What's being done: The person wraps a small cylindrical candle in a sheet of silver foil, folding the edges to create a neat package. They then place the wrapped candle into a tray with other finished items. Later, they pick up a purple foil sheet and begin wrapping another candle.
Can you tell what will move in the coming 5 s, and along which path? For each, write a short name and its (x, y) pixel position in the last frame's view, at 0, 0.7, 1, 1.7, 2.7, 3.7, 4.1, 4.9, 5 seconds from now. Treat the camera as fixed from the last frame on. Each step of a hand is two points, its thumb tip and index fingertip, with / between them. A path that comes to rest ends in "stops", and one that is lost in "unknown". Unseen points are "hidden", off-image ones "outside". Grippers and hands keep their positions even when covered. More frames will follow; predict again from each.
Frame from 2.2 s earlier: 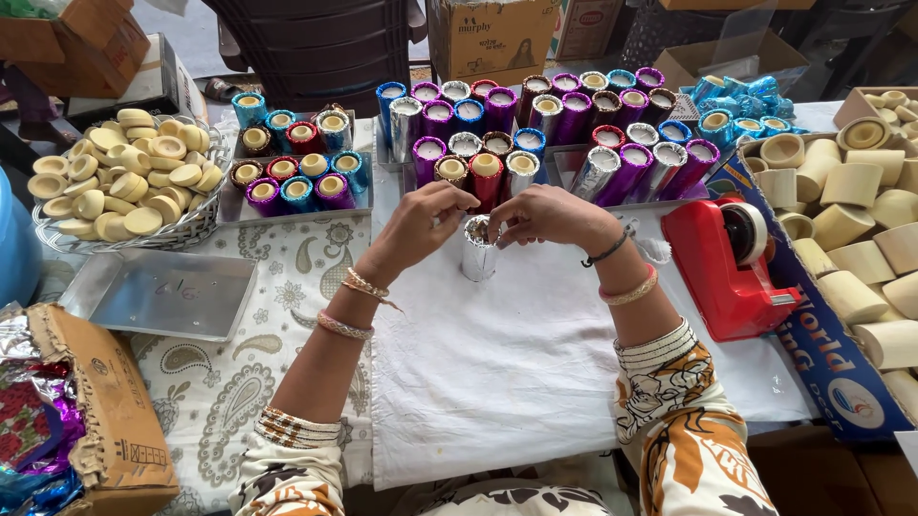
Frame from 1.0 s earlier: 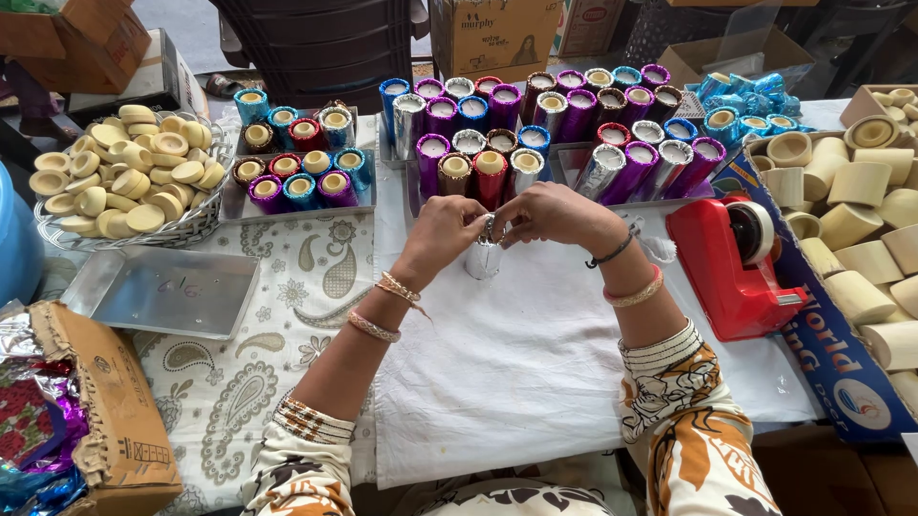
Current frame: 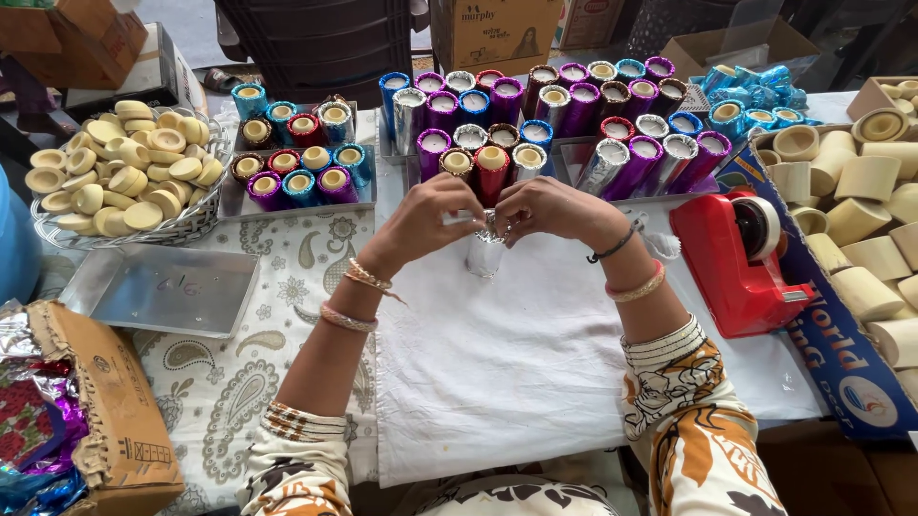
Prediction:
left hand: (484, 230)/(482, 219) (480, 247)/(484, 236) (475, 241)/(480, 231) (476, 249)/(486, 229) (481, 214)/(468, 217) (487, 244)/(488, 228) stops
right hand: (505, 250)/(502, 234) (502, 240)/(490, 222) (503, 235)/(491, 225) (508, 243)/(493, 223) (490, 216)/(494, 208) (490, 216)/(504, 206) (491, 215)/(498, 200) (491, 251)/(491, 236) (492, 254)/(492, 238)

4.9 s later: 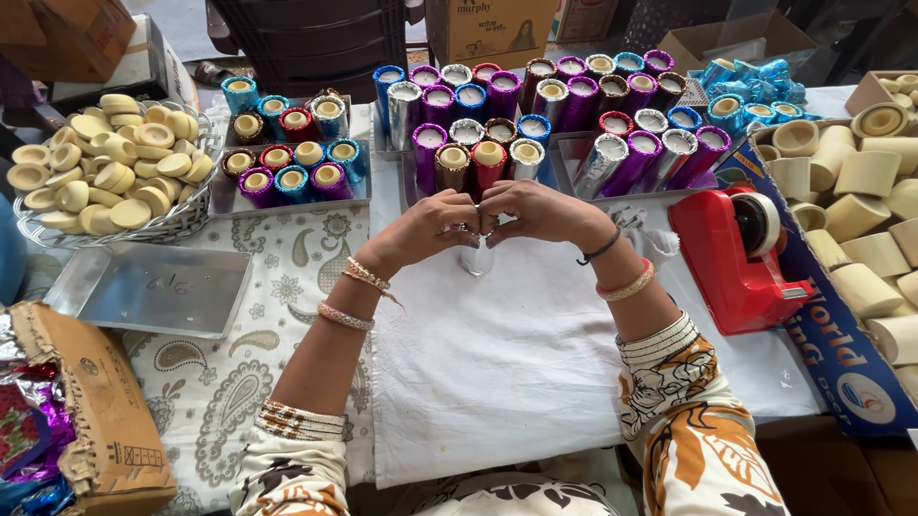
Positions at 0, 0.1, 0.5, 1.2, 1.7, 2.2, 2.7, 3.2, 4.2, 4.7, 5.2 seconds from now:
silver foil-wrapped cylinder: (475, 247) (473, 247) (477, 247) (482, 245) (480, 234) (455, 195) (481, 206) (475, 217) (473, 222) stops
left hand: (479, 246)/(480, 232) (479, 247)/(479, 233) (480, 249)/(480, 224) (482, 216)/(474, 203) (489, 247)/(487, 184) (426, 193)/(433, 161) (479, 247)/(475, 199) (494, 246)/(481, 195) (485, 257)/(482, 173) (497, 253)/(492, 195) (500, 256)/(492, 181)
right hand: (487, 249)/(487, 233) (488, 251)/(488, 235) (494, 248)/(487, 225) (483, 215)/(487, 204) (483, 200)/(488, 194) (500, 217)/(475, 170) (485, 224)/(467, 183) (481, 228)/(462, 196) (467, 249)/(466, 200) (473, 219)/(473, 206) (486, 201)/(476, 196)

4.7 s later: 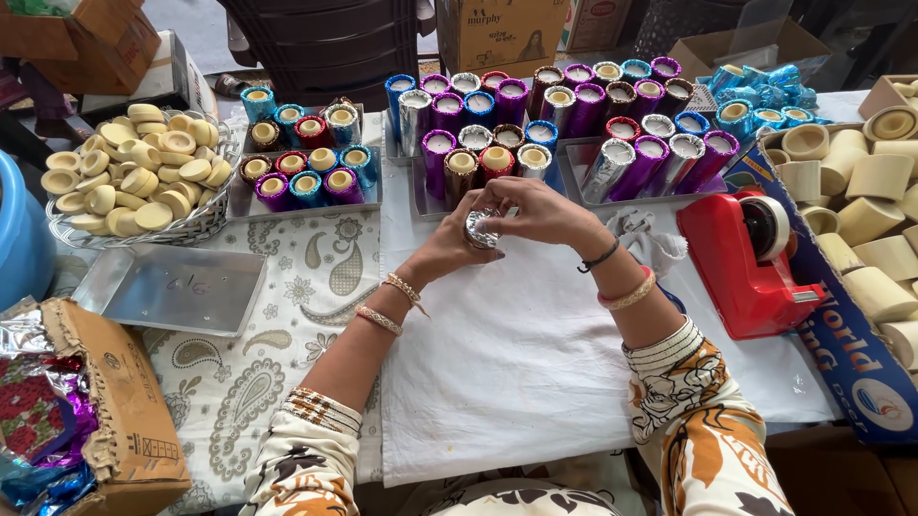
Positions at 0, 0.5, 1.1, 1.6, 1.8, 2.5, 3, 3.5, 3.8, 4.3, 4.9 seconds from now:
left hand: (504, 257)/(499, 200) (507, 260)/(498, 186) (506, 259)/(500, 198) (495, 263)/(497, 192) (479, 246)/(490, 199) (477, 220)/(477, 203) (476, 239)/(479, 229) (475, 234)/(477, 218) (475, 223)/(472, 208) (480, 251)/(487, 235) (477, 230)/(482, 217)
right hand: (480, 223)/(480, 211) (493, 206)/(483, 201) (490, 240)/(481, 230) (486, 231)/(481, 223) (485, 220)/(479, 215) (487, 225)/(481, 213) (489, 225)/(486, 205) (486, 227)/(483, 201) (477, 245)/(475, 200) (485, 237)/(484, 204) (482, 237)/(485, 206)

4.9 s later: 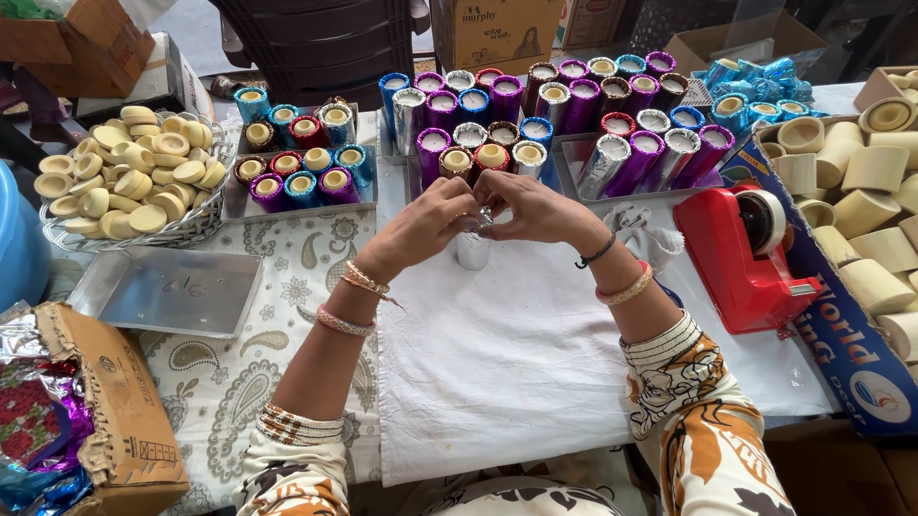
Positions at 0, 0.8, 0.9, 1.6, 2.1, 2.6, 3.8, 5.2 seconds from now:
silver foil-wrapped cylinder: (473, 239) (473, 240) (473, 240) (473, 232) (464, 217) (469, 228) (480, 215) (481, 216)
left hand: (473, 226)/(478, 213) (455, 222)/(474, 205) (458, 222)/(474, 206) (473, 262)/(480, 203) (460, 242)/(457, 196) (472, 250)/(473, 188) (470, 260)/(465, 217) (464, 253)/(456, 212)
right hand: (479, 233)/(480, 202) (478, 234)/(478, 201) (479, 236)/(476, 199) (480, 225)/(472, 196) (508, 236)/(482, 195) (483, 251)/(463, 205) stops

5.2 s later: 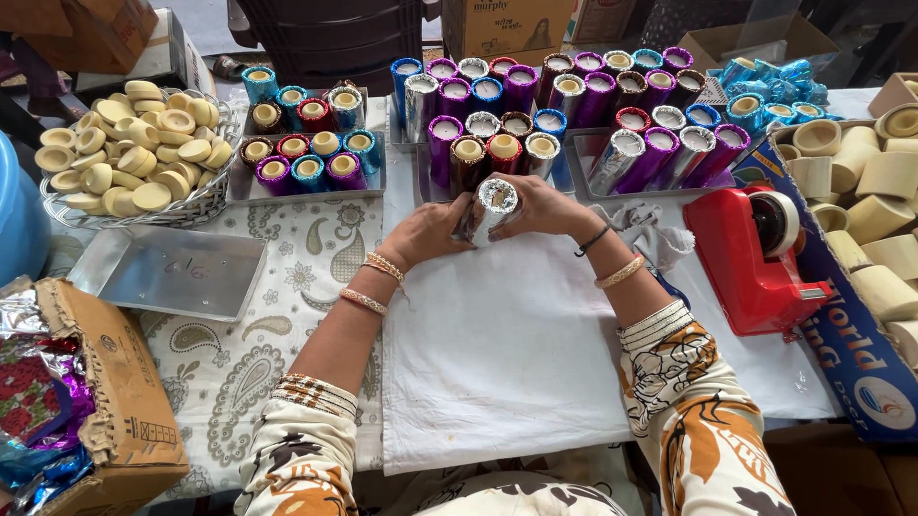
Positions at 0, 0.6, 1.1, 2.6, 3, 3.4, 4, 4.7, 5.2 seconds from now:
silver foil-wrapped cylinder: (491, 209) (484, 216) (482, 214) (482, 215) (487, 215) (481, 219) (473, 228) (479, 219) (479, 219)
small white rag: (648, 236) (648, 236) (648, 236) (648, 236) (648, 236) (648, 236) (648, 236) (648, 236) (625, 228)
left hand: (471, 247)/(465, 204) (458, 235)/(470, 195) (453, 183)/(466, 175) (467, 219)/(469, 186) (467, 228)/(476, 187) (470, 232)/(475, 192) (464, 241)/(464, 209) (234, 156)/(233, 141) (265, 106)/(270, 97)
right hand: (492, 241)/(480, 191) (487, 244)/(476, 187) (486, 239)/(476, 195) (493, 196)/(484, 187) (514, 183)/(497, 173) (498, 219)/(488, 194) (495, 220)/(485, 198) (495, 225)/(483, 203) (622, 218)/(636, 193)

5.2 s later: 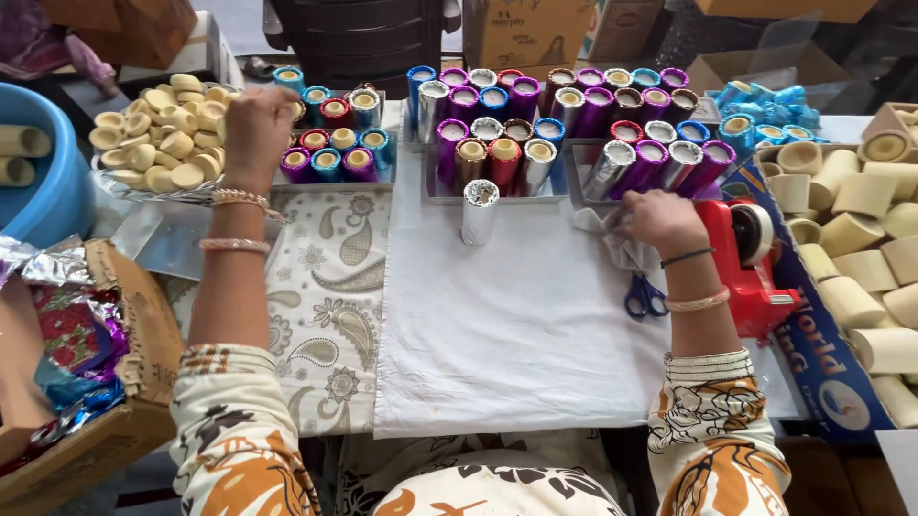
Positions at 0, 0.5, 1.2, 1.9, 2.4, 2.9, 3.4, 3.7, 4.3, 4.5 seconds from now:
round cream cap: (297, 109) (463, 157) (483, 177) (482, 170) (485, 192) stops
small white rag: (620, 236) (579, 195) (504, 231) (576, 218) (602, 244) (618, 239) stops
left hand: (288, 105)/(294, 97) (472, 170)/(477, 138) (493, 191)/(496, 155) (492, 191)/(484, 156) (491, 207)/(489, 182) (483, 196)/(488, 183) (484, 195)/(489, 186) (480, 196)/(480, 191) (486, 225)/(481, 170) (494, 244)/(489, 179)
right hand: (618, 227)/(633, 204) (574, 185)/(575, 165) (499, 199)/(497, 179) (565, 154)/(571, 184) (565, 220)/(581, 213) (499, 208)/(491, 189) (496, 205)/(492, 194) (498, 203)/(498, 195) (540, 175)/(531, 190) (554, 176)/(539, 203)

